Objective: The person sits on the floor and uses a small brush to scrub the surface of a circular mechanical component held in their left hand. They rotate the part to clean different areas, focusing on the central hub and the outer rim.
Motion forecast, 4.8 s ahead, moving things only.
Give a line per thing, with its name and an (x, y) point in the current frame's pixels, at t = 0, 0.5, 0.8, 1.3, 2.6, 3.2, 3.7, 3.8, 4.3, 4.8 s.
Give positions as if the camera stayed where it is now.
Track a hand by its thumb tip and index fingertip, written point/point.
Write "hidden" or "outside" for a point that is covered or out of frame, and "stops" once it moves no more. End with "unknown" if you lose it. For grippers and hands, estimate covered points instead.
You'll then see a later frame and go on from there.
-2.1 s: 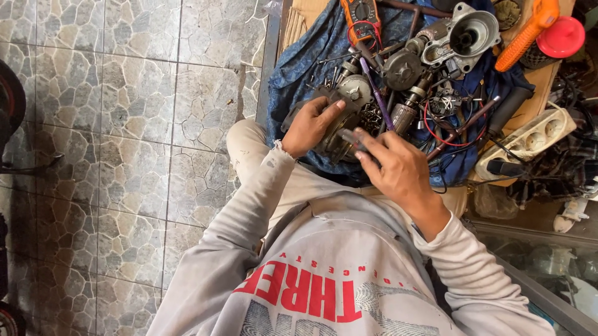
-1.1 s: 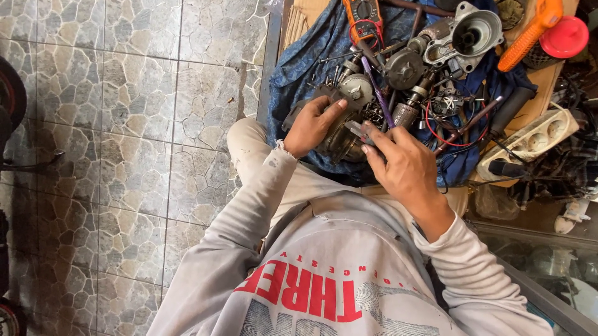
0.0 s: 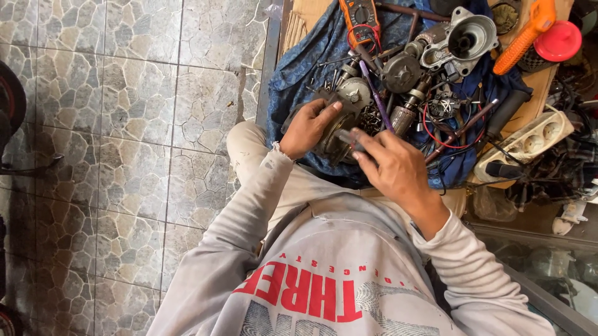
small dark-handled tool with flat grey tip: (351, 139) (360, 131) (359, 132) (363, 128) (354, 136) (354, 130) (348, 139) (359, 128) (356, 131) (356, 136)
right hand: (358, 155)/(353, 135) (364, 148)/(365, 126) (362, 150)/(362, 128) (364, 145)/(367, 124) (354, 149)/(356, 128) (356, 142)/(357, 123) (350, 153)/(351, 132) (359, 141)/(361, 120) (358, 146)/(359, 124) (356, 153)/(359, 131)

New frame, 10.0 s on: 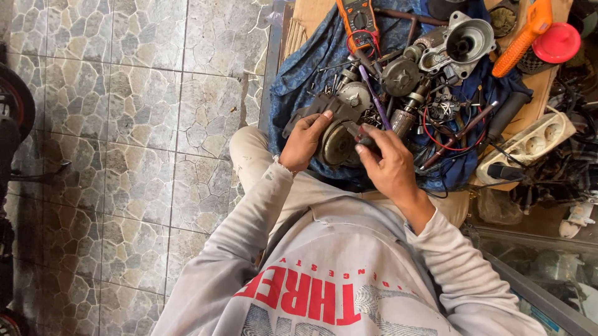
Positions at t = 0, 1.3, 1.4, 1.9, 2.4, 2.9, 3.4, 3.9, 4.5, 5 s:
small dark-handled tool with flat grey tip: (360, 135) (355, 141) (364, 133) (352, 141) (353, 140) (355, 136) (350, 139) (342, 148) (341, 149) (356, 134)
right hand: (358, 147)/(361, 128) (354, 156)/(357, 136) (361, 147)/(367, 128) (353, 154)/(355, 135) (353, 154)/(355, 133) (354, 148)/(357, 129) (350, 152)/(352, 131) (344, 159)/(341, 139) (343, 161)/(341, 140) (353, 147)/(357, 126)

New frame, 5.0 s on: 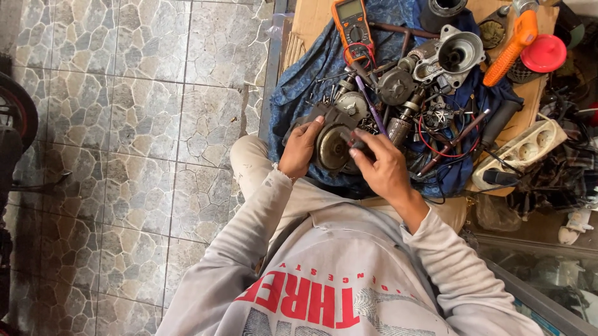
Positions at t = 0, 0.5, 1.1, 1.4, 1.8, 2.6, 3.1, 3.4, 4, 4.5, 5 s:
small dark-handled tool with flat grey tip: (353, 140) (346, 144) (344, 146) (352, 139) (351, 141) (350, 143) (346, 157) (353, 147) (358, 138) (353, 139) (340, 151)
left hand: (322, 117)/(328, 124) (322, 116)/(328, 124) (323, 116)/(329, 125) (323, 116)/(329, 124) (324, 116)/(329, 124) (325, 117)/(329, 125) (328, 115)/(334, 126) (333, 118)/(338, 133) (332, 131)/(328, 124) (330, 118)/(333, 121) (327, 113)/(333, 119)
right hand: (351, 152)/(354, 132) (348, 156)/(349, 134) (347, 160)/(347, 139) (350, 154)/(351, 134) (350, 153)/(352, 131) (351, 157)/(351, 136) (348, 167)/(344, 150) (354, 163)/(354, 145) (362, 155)/(361, 134) (353, 151)/(351, 132) (343, 160)/(339, 143)

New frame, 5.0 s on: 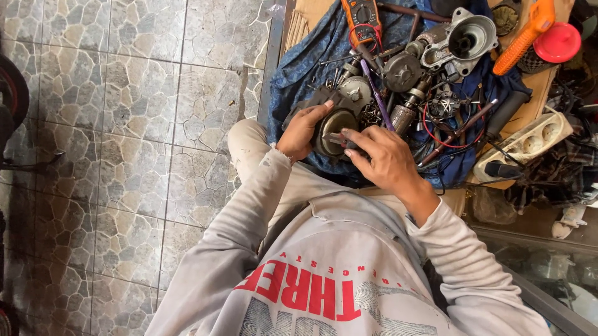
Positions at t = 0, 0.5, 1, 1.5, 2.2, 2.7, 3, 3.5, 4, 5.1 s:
small dark-handled tool with flat grey tip: (344, 141) (345, 136) (351, 134) (350, 138) (350, 138) (350, 140) (350, 140) (350, 139) (348, 138) (360, 150)
left hand: (331, 101)/(336, 108) (328, 104)/(332, 109) (325, 103)/(328, 110) (322, 101)/(326, 110) (315, 104)/(322, 113) (315, 103)/(322, 113) (316, 103)/(321, 113) (314, 104)/(321, 114) (315, 104)/(322, 114) (319, 104)/(323, 112)
right hand: (347, 151)/(343, 133) (348, 147)/(343, 128) (353, 146)/(351, 127) (354, 150)/(350, 132) (352, 151)/(353, 133) (352, 152)/(352, 135) (351, 152)/(352, 135) (352, 152)/(353, 134) (352, 151)/(350, 134) (360, 163)/(361, 145)

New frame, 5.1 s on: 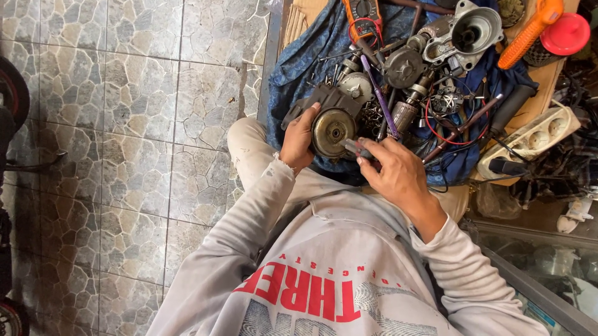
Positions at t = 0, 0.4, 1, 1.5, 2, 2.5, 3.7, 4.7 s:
small dark-handled tool with flat grey tip: (359, 149) (365, 142) (361, 146) (362, 144) (364, 143) (367, 144) (361, 133) (359, 134)
right hand: (359, 162)/(360, 144) (364, 155)/(367, 137) (362, 159)/(365, 143) (363, 159)/(365, 141) (364, 158)/(367, 139) (368, 160)/(369, 140) (361, 149)/(363, 130) (360, 149)/(361, 128)

